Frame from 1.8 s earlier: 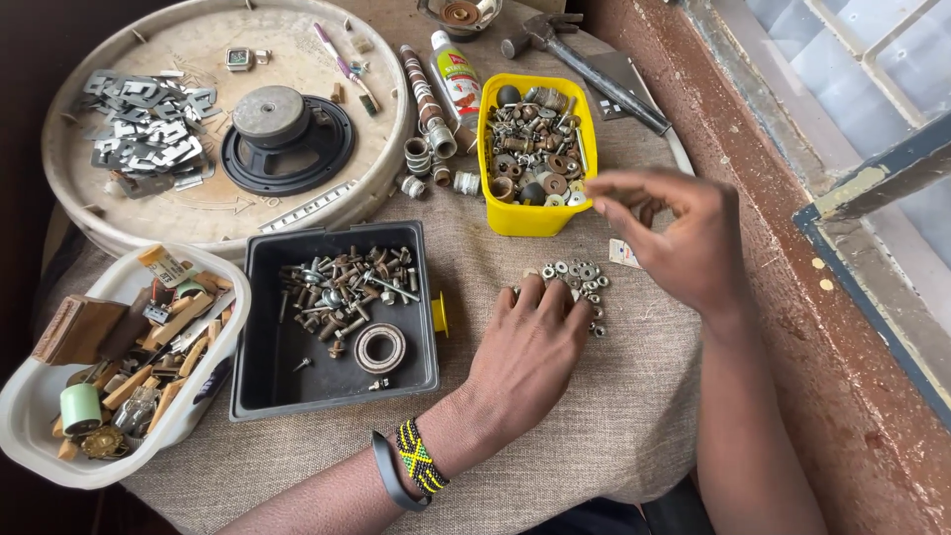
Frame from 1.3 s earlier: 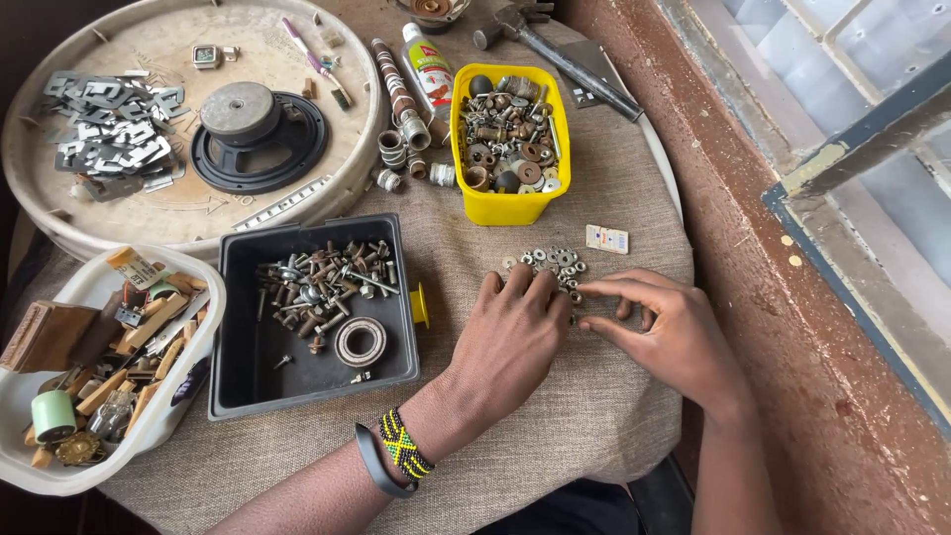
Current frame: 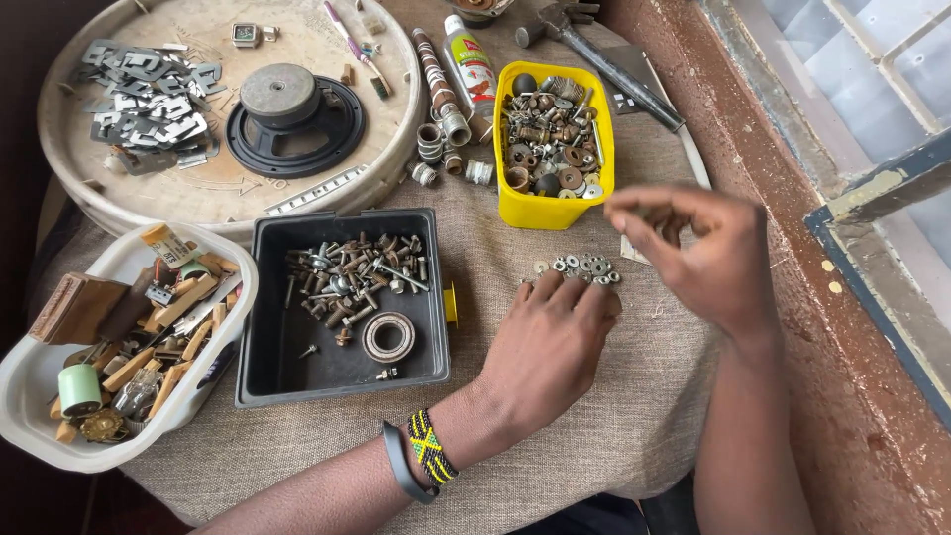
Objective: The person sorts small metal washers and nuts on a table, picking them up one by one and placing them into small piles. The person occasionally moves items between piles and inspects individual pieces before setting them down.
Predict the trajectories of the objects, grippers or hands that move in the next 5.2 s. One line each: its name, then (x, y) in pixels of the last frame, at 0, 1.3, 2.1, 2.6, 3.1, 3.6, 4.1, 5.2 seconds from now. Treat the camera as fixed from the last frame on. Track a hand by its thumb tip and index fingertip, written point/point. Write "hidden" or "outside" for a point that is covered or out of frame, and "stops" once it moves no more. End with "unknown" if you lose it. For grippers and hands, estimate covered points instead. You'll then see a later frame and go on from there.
left hand: (600, 321)/(605, 313) (581, 321)/(595, 305) (622, 310)/(612, 294) (584, 325)/(606, 317) (603, 318)/(607, 309) (627, 311)/(611, 304) (599, 317)/(598, 308) (571, 317)/(592, 305)
right hand: (622, 222)/(612, 205) (619, 197)/(614, 182) (624, 314)/(626, 295) (597, 170)/(600, 132) (626, 296)/(621, 281) (636, 325)/(638, 299) (612, 172)/(614, 142) (641, 269)/(631, 251)

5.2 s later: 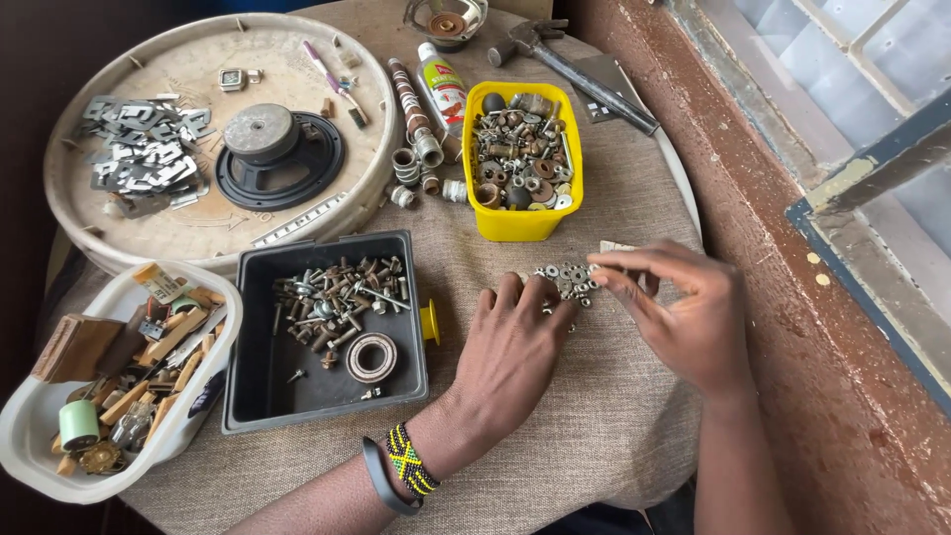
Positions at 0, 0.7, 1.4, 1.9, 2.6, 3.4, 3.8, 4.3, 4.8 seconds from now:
small silver nut: hidden (576, 300) (569, 235) hidden hidden hidden hidden hidden hidden
small silver nut: hidden hidden hidden (585, 310) (580, 215) hidden hidden hidden hidden
small silver nut: hidden hidden hidden hidden hidden (587, 307) (590, 274) hidden hidden
left hand: (546, 326)/(566, 313) (569, 311)/(559, 305) (584, 332)/(568, 337) (575, 315)/(560, 319) (584, 340)/(567, 324) (583, 312)/(575, 294) (572, 299)/(568, 281) (528, 312)/(542, 302) (519, 332)/(530, 303)
right hand: (603, 275)/(592, 258) (589, 307)/(569, 290) (580, 246)/(571, 232) (590, 330)/(579, 300) (588, 231)/(582, 211) (594, 319)/(586, 294) (596, 285)/(594, 271) (591, 246)/(587, 235) (561, 331)/(556, 322)

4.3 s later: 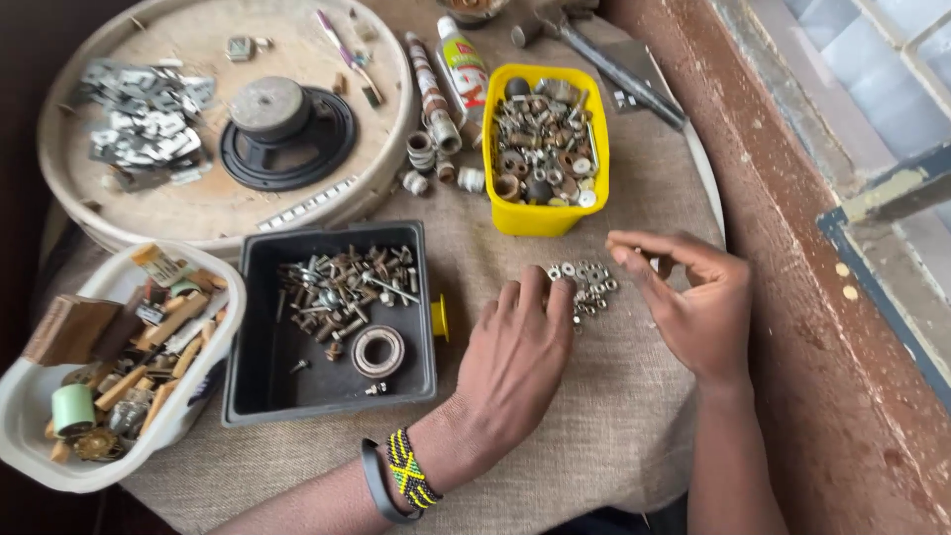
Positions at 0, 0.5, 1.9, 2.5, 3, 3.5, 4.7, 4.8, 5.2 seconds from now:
left hand: (542, 314)/(557, 305) (529, 334)/(543, 304) (510, 323)/(509, 303) (510, 337)/(518, 308) (541, 331)/(570, 287) (525, 318)/(545, 281) (554, 322)/(572, 306) (556, 316)/(576, 306) (550, 286)/(556, 260)
right hand: (615, 251)/(611, 237) (575, 335)/(570, 325) (550, 331)/(548, 321) (575, 178)/(568, 180) (581, 315)/(568, 299) (619, 289)/(613, 292) (595, 310)/(582, 289) (592, 306)/(580, 284) (576, 280)/(566, 272)

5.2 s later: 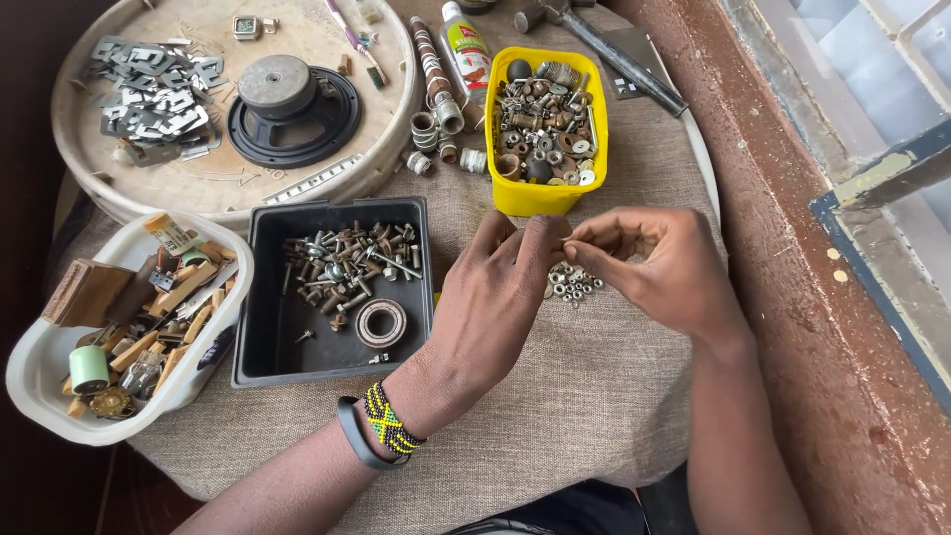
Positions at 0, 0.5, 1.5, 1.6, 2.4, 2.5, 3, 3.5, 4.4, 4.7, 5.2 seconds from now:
silver hex nut: hidden hidden hidden hidden hidden hidden (580, 262) (550, 177) hidden hidden hidden
small silver nut: hidden hidden hidden hidden hidden hidden hidden hidden (583, 270) (617, 245) hidden
left hand: (555, 256)/(561, 230) (559, 238)/(549, 233) (545, 292)/(560, 283) (553, 293)/(569, 284) (492, 289)/(513, 263) (503, 276)/(521, 251) (563, 254)/(570, 224) (501, 287)/(511, 269) (577, 263)/(567, 241) (549, 280)/(576, 242) (548, 285)/(553, 274)
right hand: (580, 252)/(570, 246) (587, 211)/(576, 199) (592, 296)/(580, 272) (585, 294)/(576, 275) (575, 225)/(560, 215) (570, 258)/(554, 243) (585, 274)/(578, 251) (564, 195)/(550, 169) (594, 278)/(590, 258) (623, 249)/(622, 236) (583, 153)/(585, 128)

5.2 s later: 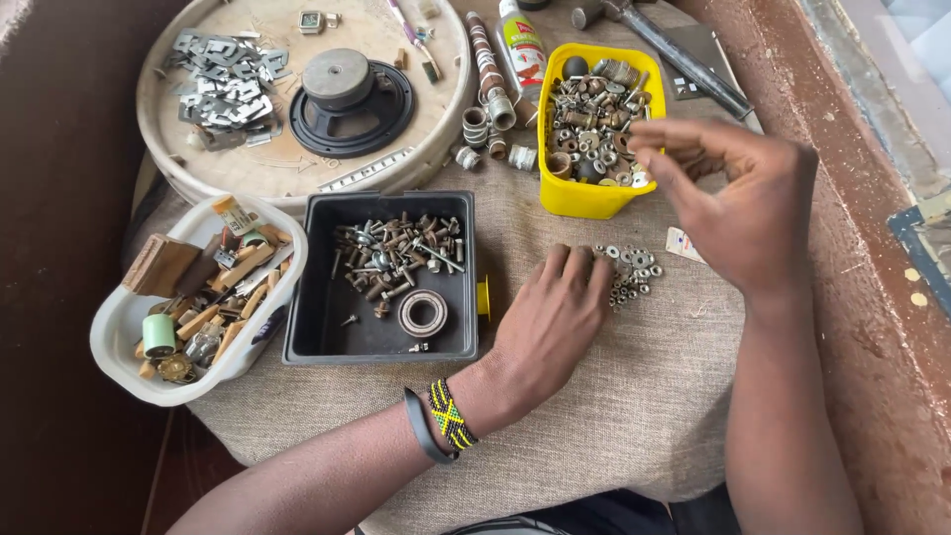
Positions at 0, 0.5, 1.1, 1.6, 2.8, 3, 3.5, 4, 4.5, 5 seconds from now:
small silver nut: hidden (618, 263) (652, 151) hidden hidden hidden hidden hidden hidden hidden
left hand: (588, 286)/(595, 275) (592, 277)/(615, 241) (584, 264)/(594, 250) (578, 286)/(584, 277) (591, 312)/(599, 305) (596, 305)/(612, 278) (599, 297)/(616, 282) (618, 264)/(613, 249) (595, 292)/(628, 260) (612, 288)/(623, 277)
right hand: (637, 152)/(641, 127) (629, 279)/(616, 254) (657, 160)/(652, 140) (630, 267)/(620, 244) (536, 212)/(545, 176) (522, 266)/(517, 256) (640, 285)/(630, 262) (644, 267)/(633, 254) (665, 145)/(672, 129) (661, 279)/(643, 265)

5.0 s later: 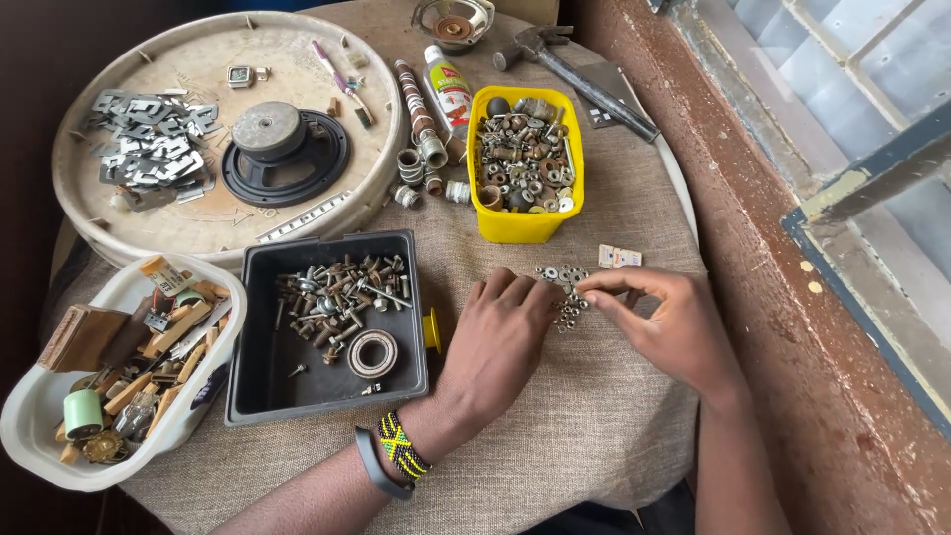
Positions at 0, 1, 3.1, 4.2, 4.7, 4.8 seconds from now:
left hand: (552, 310)/(561, 298) (551, 297)/(549, 285) (557, 318)/(561, 303) (534, 281)/(524, 281) (528, 302)/(536, 297) (531, 299)/(537, 295)
right hand: (593, 296)/(576, 286) (572, 299)/(563, 288) unknown

